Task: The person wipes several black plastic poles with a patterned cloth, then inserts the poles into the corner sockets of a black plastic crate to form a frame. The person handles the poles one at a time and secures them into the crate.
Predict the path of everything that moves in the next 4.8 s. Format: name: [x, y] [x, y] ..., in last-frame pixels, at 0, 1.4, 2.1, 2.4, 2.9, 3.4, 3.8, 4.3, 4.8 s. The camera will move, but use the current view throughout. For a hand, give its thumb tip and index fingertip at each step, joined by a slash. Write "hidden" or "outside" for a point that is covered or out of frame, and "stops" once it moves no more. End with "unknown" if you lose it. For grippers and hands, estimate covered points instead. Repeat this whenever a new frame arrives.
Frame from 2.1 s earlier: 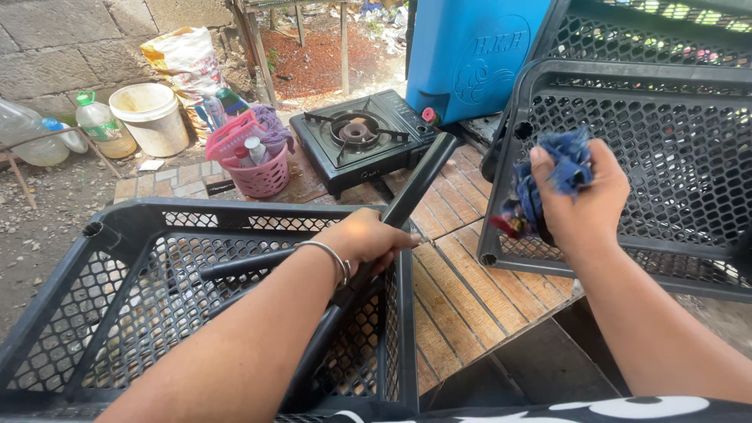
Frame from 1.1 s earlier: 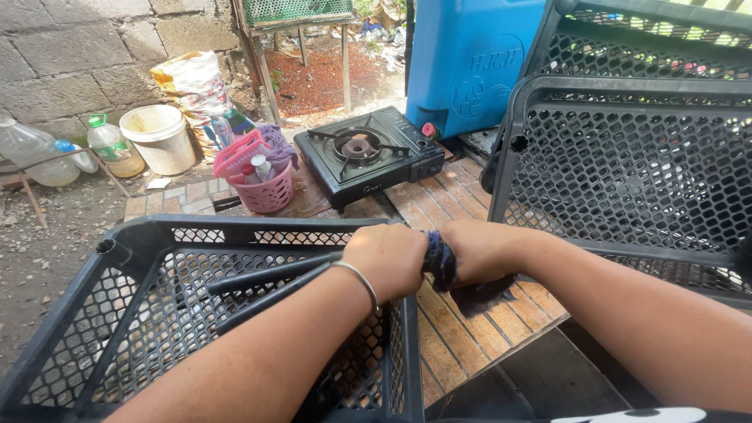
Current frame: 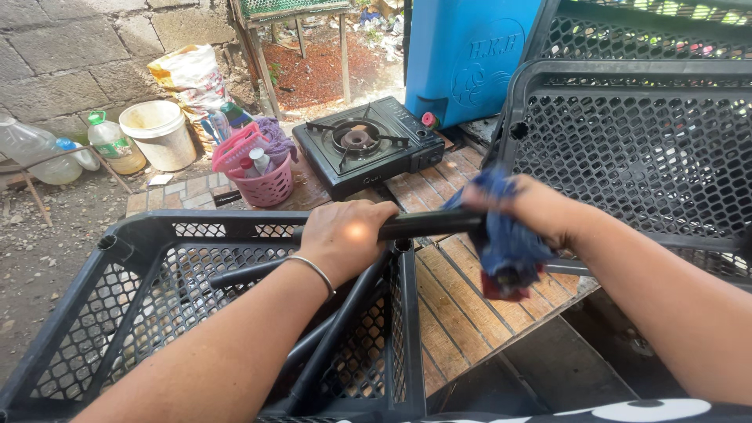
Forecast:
blue patterned cloth: [503, 235] [470, 193] [483, 172] [495, 193] [486, 173] [499, 148] [403, 211] [438, 251] [441, 244]
black plastic pole: [417, 224] [458, 190] [489, 172] [497, 189] [497, 167] [467, 126] [373, 200] [342, 190] [344, 202]
left hand: [383, 236]/[391, 223] [449, 194]/[443, 201] [468, 258]/[422, 261] [456, 264]/[437, 261] [458, 247]/[447, 229] [420, 143]/[388, 143] [310, 154]/[329, 172] [286, 120]/[298, 148] [275, 138]/[300, 167]
right hand: [469, 198]/[468, 207] [449, 171]/[434, 185] [478, 138]/[456, 147] [495, 158]/[492, 164] [481, 140]/[477, 148] [456, 183]/[480, 168] [420, 224]/[415, 197] [410, 271]/[406, 245] [418, 271]/[420, 243]

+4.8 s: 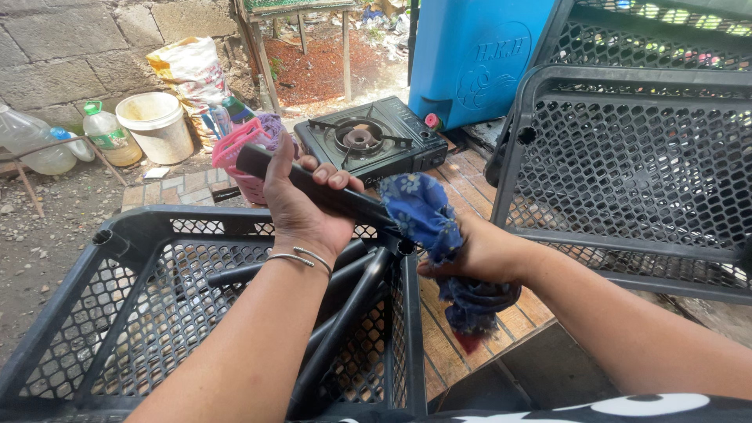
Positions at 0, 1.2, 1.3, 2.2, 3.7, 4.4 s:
blue patterned cloth: [447, 247] [494, 143] [495, 114] [460, 129] [539, 179] [445, 202]
black plastic pole: [350, 202] [380, 211] [385, 206] [465, 145] [442, 219] [330, 233]
left hand: [282, 136]/[306, 166] [380, 190]/[383, 199] [390, 183]/[396, 197] [438, 175]/[452, 197] [393, 264]/[383, 238] [407, 248]/[401, 223]
right hand: [423, 274]/[425, 246] [529, 94]/[506, 98] [544, 78]/[513, 68] [477, 102]/[471, 106] [532, 169]/[531, 176] [434, 200]/[437, 224]

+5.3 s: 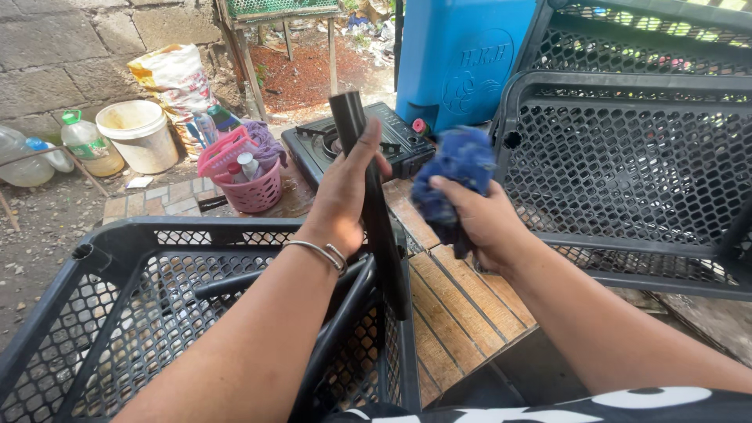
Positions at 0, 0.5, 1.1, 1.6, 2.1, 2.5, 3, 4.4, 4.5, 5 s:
blue patterned cloth: [456, 179] [349, 256] [329, 280] [333, 282] [414, 241] [423, 265] [420, 285] [304, 240] [313, 236] [417, 221]
black plastic pole: [371, 206] [302, 218] [276, 244] [294, 245] [264, 246] [243, 222] [305, 294] hidden hidden hidden
black plastic pole: hidden hidden hidden hidden hidden hidden hidden [325, 233] [357, 234] [395, 281]
left hand: [375, 126]/[380, 164] [227, 165]/[271, 189] [201, 195]/[247, 218] [278, 206]/[299, 231] [232, 203]/[256, 224] [269, 224]/[260, 218] [320, 307]/[309, 279] [310, 236]/[333, 249] [342, 242]/[362, 258] [397, 305]/[394, 277]
right hand: [440, 173]/[434, 175] [369, 283]/[360, 252] [359, 310]/[356, 277] [349, 291]/[347, 277] [426, 230]/[417, 246] [435, 252]/[425, 265] [430, 270]/[416, 286] [352, 215]/[362, 202] [335, 235]/[367, 203] [438, 198]/[435, 200]

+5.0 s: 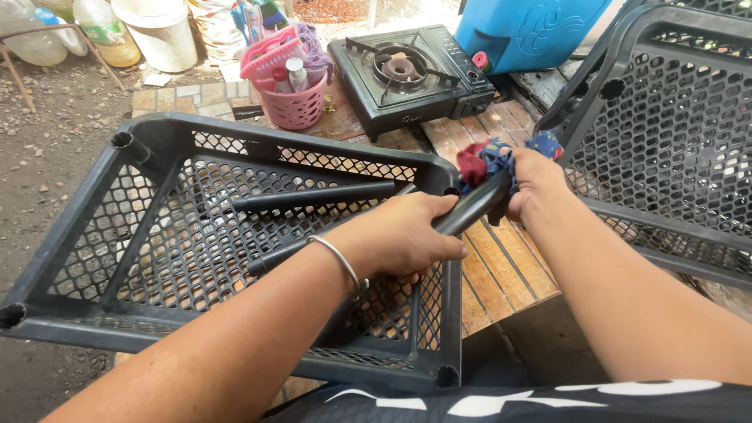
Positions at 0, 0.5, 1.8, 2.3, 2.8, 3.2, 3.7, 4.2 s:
blue patterned cloth: [499, 165] [520, 188] [446, 245] [439, 248] [512, 235] [507, 291] stops
black plastic mesh crate: [259, 244] [259, 244] [259, 244] [259, 252] [327, 264] stops
black plastic pole: [447, 227] [331, 200] [321, 222] hidden hidden hidden hidden hidden
bunch of black plastic poles: [323, 247] [323, 247] [342, 232] [312, 241] [321, 242] [324, 239] [332, 241] [306, 250]
left hand: [464, 250]/[458, 222] [328, 229]/[332, 192] [330, 286]/[348, 217] [279, 267]/[281, 187] [313, 233]/[293, 199] [334, 227]/[309, 203] [222, 216]/[230, 231] [120, 293]/[130, 301]
right hand: [502, 148]/[498, 149] [526, 160]/[511, 164] [437, 256]/[444, 226] [435, 253]/[446, 228] [505, 209]/[518, 208] [482, 225]/[488, 214] [387, 191]/[388, 156] [320, 259]/[297, 205]

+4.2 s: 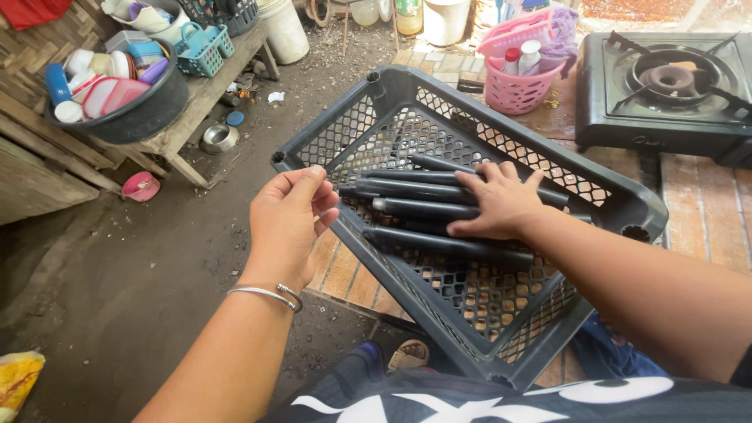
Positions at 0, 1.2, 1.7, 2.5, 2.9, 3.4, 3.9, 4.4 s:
bunch of black plastic poles: [447, 211] [438, 233] [438, 229] [439, 212] [416, 236] [441, 233] stops
left hand: [317, 170]/[319, 178] [371, 206]/[363, 226] [369, 216]/[364, 240] [394, 218]/[384, 243] [426, 225]/[412, 250] [438, 215]/[428, 240] [457, 227]/[446, 239] [463, 227]/[461, 240]
right hand: [458, 230]/[464, 176] [452, 255]/[453, 235] [523, 261]/[521, 215] [512, 213]/[519, 175] [457, 197]/[466, 161] [470, 225]/[501, 217] [472, 254]/[475, 261] [470, 263]/[474, 255]

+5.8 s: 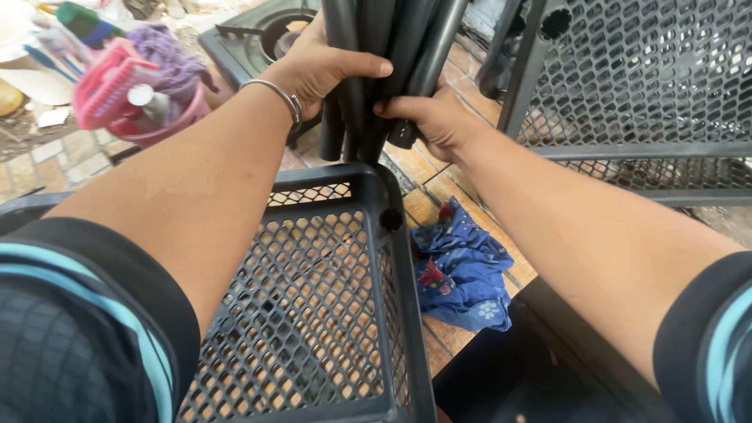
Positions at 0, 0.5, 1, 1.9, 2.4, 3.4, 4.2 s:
black plastic mesh crate: [253, 311] [253, 311] [253, 311] [253, 311] [253, 311] [190, 308] outside
bunch of black plastic poles: [376, 59] [407, 79] [413, 97] [386, 127] [386, 127] [386, 127] hidden
black plastic pole: hidden hidden hidden [448, 170] [223, 272] [51, 356] hidden
left hand: [385, 69]/[383, 14] [398, 86]/[391, 52] [390, 120]/[372, 85] [271, 226]/[274, 226] [263, 258]/[268, 255] [105, 325]/[106, 331] unknown
right hand: [381, 107]/[379, 79] [390, 112]/[385, 107] [389, 129]/[402, 128] [452, 196]/[456, 165] [359, 238]/[349, 225] [370, 300]/[371, 291] outside

